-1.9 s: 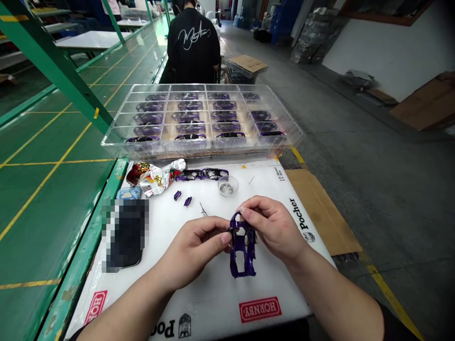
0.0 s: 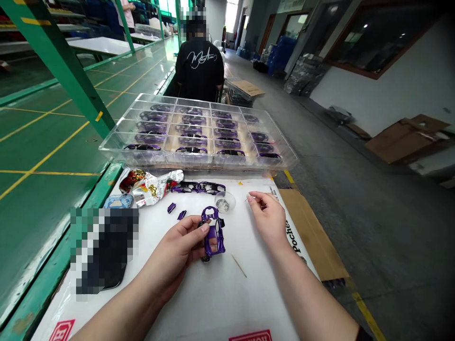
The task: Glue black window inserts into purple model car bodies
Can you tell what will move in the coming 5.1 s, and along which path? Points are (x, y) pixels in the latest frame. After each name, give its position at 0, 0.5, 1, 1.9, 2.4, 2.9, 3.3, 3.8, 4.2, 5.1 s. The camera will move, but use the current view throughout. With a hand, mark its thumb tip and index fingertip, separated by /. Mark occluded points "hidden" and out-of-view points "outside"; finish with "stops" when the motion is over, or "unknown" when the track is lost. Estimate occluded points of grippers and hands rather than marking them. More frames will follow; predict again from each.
purple model car body: (213, 231) (213, 232) (214, 234) (215, 233) (215, 232) (217, 234) (220, 236) stops
thin wooden toothpick: (248, 198) (232, 204) (230, 205) (232, 204) (237, 202) (239, 220) (236, 223) stops
left hand: (215, 225)/(209, 224) (217, 227)/(215, 227) (218, 230)/(217, 228) (218, 229)/(217, 228) (220, 230)/(216, 227) (220, 231)/(219, 225) (223, 235)/(220, 226) stops
right hand: (248, 195)/(248, 196) (239, 204)/(238, 206) (235, 204)/(235, 206) (240, 202)/(239, 205) (245, 200)/(246, 202) (249, 222)/(248, 221) (242, 224)/(242, 224) stops

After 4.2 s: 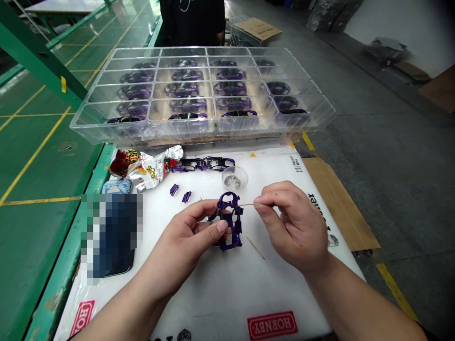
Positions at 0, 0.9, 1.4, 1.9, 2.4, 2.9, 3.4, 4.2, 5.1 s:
purple model car body: (230, 222) (229, 221) (230, 221) (219, 213) (218, 212) (218, 212) (218, 212) (223, 216) (223, 216)
thin wooden toothpick: (247, 205) (245, 204) (255, 201) (258, 162) (238, 179) (242, 178) (243, 178) (235, 201) (231, 205)
left hand: (232, 222)/(229, 206) (232, 220)/(230, 207) (233, 221)/(230, 207) (220, 210)/(219, 201) (215, 206)/(215, 201) (219, 205)/(221, 201) (222, 211)/(221, 203) (227, 215)/(228, 208) (228, 215)/(229, 209)
right hand: (255, 205)/(254, 206) (254, 204)/(254, 206) (264, 202)/(265, 202) (274, 158)/(270, 164) (244, 177)/(240, 180) (247, 173)/(247, 176) (248, 174)/(249, 176) (242, 202)/(238, 197) (235, 207)/(229, 202)

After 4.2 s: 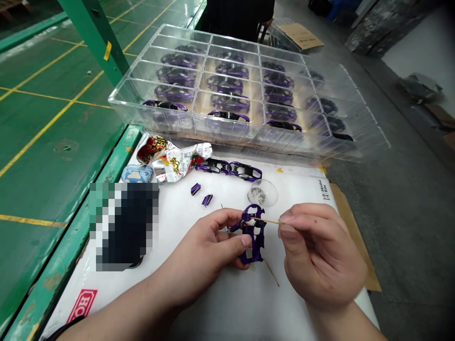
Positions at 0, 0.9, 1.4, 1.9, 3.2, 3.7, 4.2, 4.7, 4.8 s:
purple model car body: (252, 234) (252, 233) (252, 234) (252, 234) (262, 239) (263, 243) (263, 246) (215, 195) (219, 199)
thin wooden toothpick: (268, 221) (261, 223) (258, 222) (259, 222) (295, 191) stops
left hand: (262, 237)/(255, 224) (263, 236)/(256, 226) (266, 237)/(256, 224) (264, 238)/(256, 225) (267, 247)/(257, 217) (262, 250)/(258, 223) (260, 250)/(258, 222) (218, 214)/(204, 167) (223, 216)/(212, 172)
right hand: (279, 225)/(281, 221) (268, 228)/(268, 224) (267, 225)/(267, 223) (269, 228)/(269, 225) (303, 187)/(302, 179) (301, 229)/(295, 226) (300, 228)/(280, 223) (272, 261)/(280, 271) (277, 264)/(277, 273)

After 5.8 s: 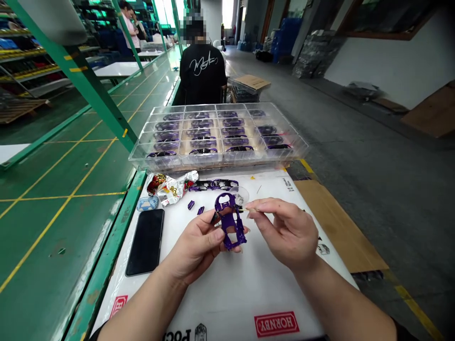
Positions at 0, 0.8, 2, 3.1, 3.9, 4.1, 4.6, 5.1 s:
purple model car body: (230, 221) (234, 228) (235, 229) (232, 232) (231, 232) (232, 232) (232, 230) (233, 227)
wooden toothpick: (247, 210) (252, 213) (255, 215) (253, 217) (251, 216) (251, 216) (252, 214) (248, 218)
left hand: (228, 233)/(234, 211) (231, 242)/(239, 217) (230, 240)/(240, 219) (230, 244)/(241, 216) (230, 247)/(240, 214) (230, 248)/(240, 213) (231, 242)/(236, 210) (240, 234)/(236, 206)
right hand: (252, 216)/(256, 209) (252, 217)/(257, 213) (254, 219)/(261, 216) (250, 221)/(258, 217) (248, 220)/(257, 216) (248, 221)/(257, 217) (248, 217)/(255, 214) (247, 222)/(255, 218)

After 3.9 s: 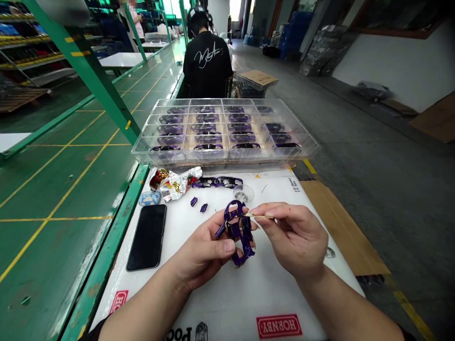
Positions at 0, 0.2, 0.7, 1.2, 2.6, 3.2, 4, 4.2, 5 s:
left hand: (237, 248)/(247, 213) (238, 249)/(247, 212) (239, 243)/(243, 209) (247, 234)/(241, 205) (232, 221)/(241, 203) (234, 222)/(242, 204) (244, 234)/(241, 206) (246, 238)/(241, 208) (248, 234)/(240, 209)
right hand: (255, 220)/(267, 216) (255, 221)/(267, 218) (255, 217)/(265, 214) (254, 222)/(264, 219) (252, 226)/(258, 221) (252, 227)/(261, 226) (250, 225)/(258, 220) stops

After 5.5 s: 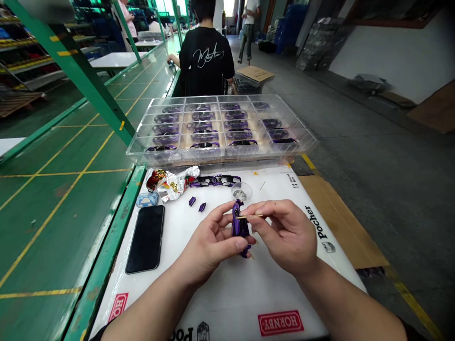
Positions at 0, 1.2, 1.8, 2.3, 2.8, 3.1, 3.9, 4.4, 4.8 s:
purple model car body: (240, 228) (238, 218) (239, 215) (240, 217) (232, 211) stops
wooden toothpick: (251, 217) (262, 249) stops
left hand: (249, 242)/(238, 205) (229, 231)/(241, 201) (236, 224)/(229, 229) (233, 227)/(230, 231) (223, 209)/(215, 210) (225, 207)/(215, 213) (228, 208)/(219, 214) (236, 224)/(227, 204) (233, 226)/(226, 207)
right hand: (250, 219)/(257, 216) (244, 209)/(244, 210) (248, 205)/(249, 202) (248, 207)/(252, 207) (244, 210)/(241, 193) (242, 208)/(239, 192) (245, 209)/(238, 196) (247, 214)/(242, 202) (256, 211)/(246, 199)

